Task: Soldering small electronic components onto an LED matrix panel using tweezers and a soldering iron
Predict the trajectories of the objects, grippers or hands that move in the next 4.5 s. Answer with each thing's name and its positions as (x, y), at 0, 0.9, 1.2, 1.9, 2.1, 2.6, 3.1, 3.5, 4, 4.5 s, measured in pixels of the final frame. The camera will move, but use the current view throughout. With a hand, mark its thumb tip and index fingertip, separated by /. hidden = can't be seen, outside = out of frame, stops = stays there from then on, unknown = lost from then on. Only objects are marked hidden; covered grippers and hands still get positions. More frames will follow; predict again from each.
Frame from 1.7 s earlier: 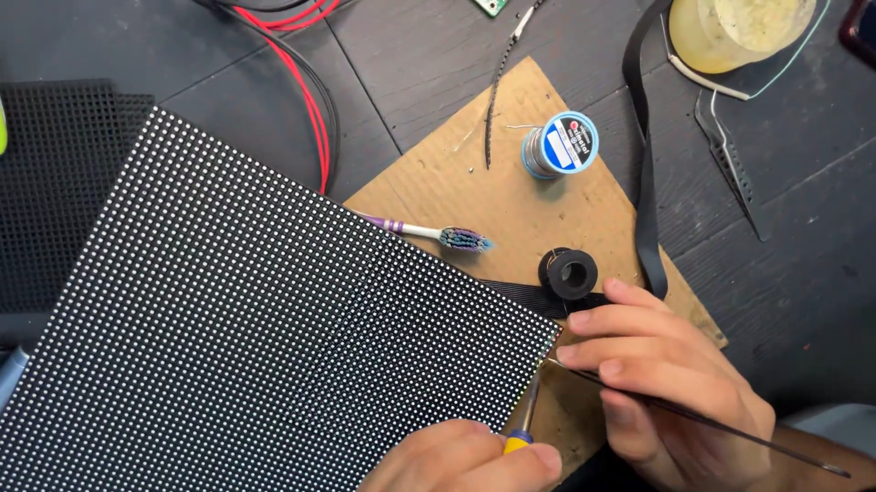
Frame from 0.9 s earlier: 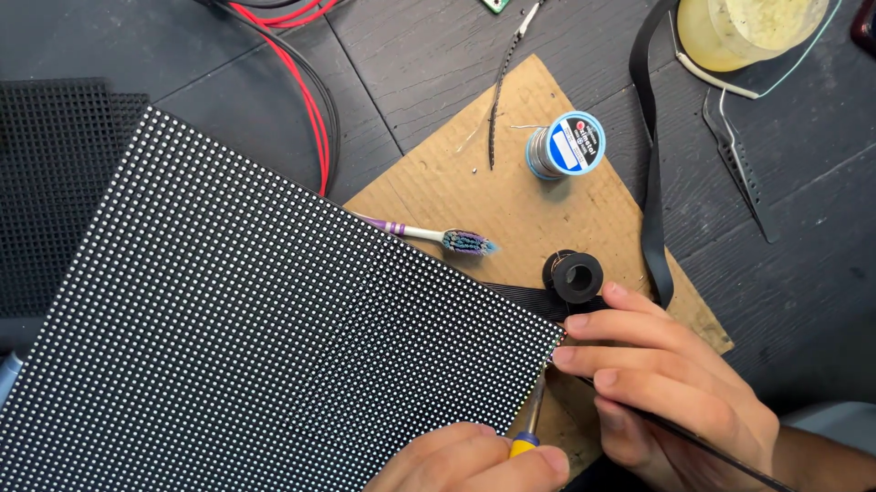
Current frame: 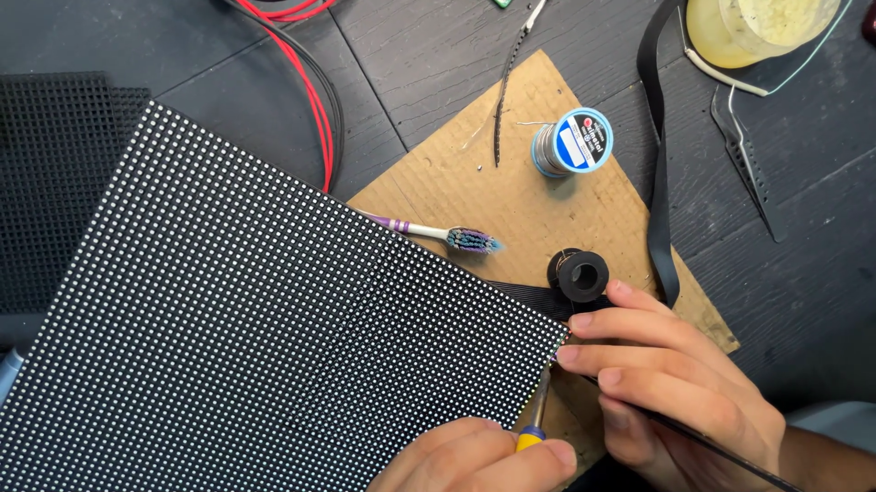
long black tweezers: (687, 430) (686, 432) (686, 431) (686, 432) (687, 432) (696, 428) (694, 420) (691, 417) stops
left hand: (532, 466)/(560, 442) (535, 459)/(563, 445) (534, 458)/(564, 448) (527, 464)/(565, 469) (526, 467)/(567, 466) (532, 467)/(565, 464) (532, 465)/(564, 453) stops
right hand: (618, 418)/(615, 385) (615, 417)/(617, 382) (616, 415)/(616, 384) (614, 417)/(618, 385) (616, 419)/(620, 387) (629, 413)/(631, 382) (624, 404)/(625, 378) stops

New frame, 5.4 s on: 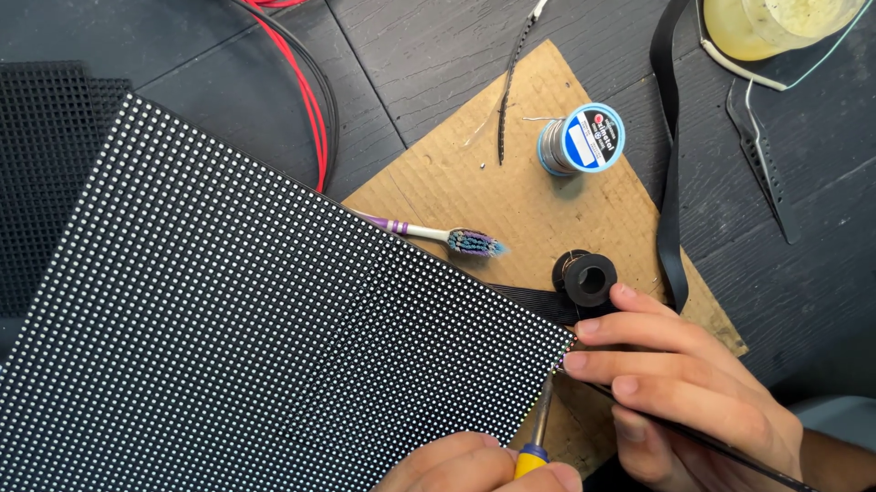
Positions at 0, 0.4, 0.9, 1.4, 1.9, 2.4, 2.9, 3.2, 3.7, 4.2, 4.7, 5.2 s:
left hand: (538, 476)/(561, 465) (539, 471)/(560, 466) (537, 470)/(564, 466) (536, 468)/(564, 464) (534, 474)/(564, 464) (529, 475)/(564, 462) (520, 474)/(563, 463) (521, 476)/(562, 461) (519, 477)/(562, 466) (520, 478)/(563, 467) (523, 475)/(561, 463) (528, 472)/(561, 465)

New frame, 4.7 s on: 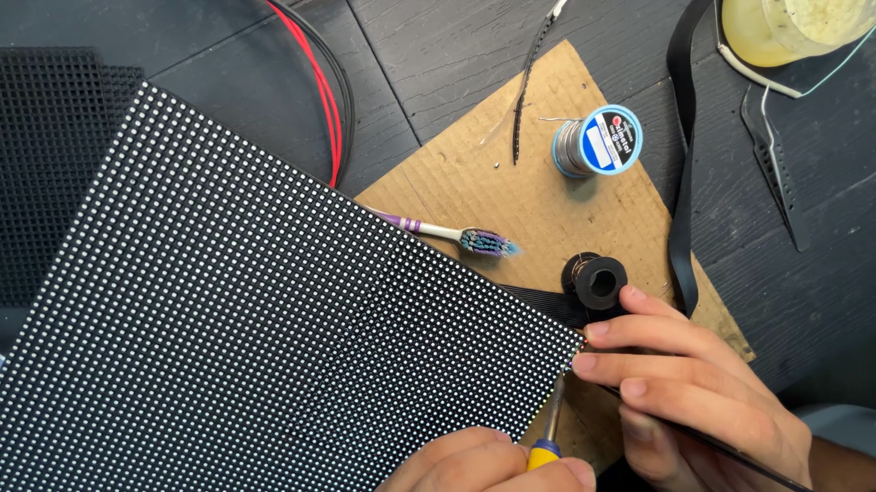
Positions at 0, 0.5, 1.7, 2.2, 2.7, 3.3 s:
long black tweezers: (704, 436) (701, 435) (698, 431) (698, 432) (717, 437) outside
left hand: (540, 474)/(579, 462) (545, 470)/(579, 464) (565, 457)/(547, 461) unknown
right hand: (637, 419)/(636, 390) (634, 420)/(633, 391) (635, 418)/(632, 385) (640, 415)/(631, 386) (642, 424)/(644, 389) (835, 435)/(832, 401)

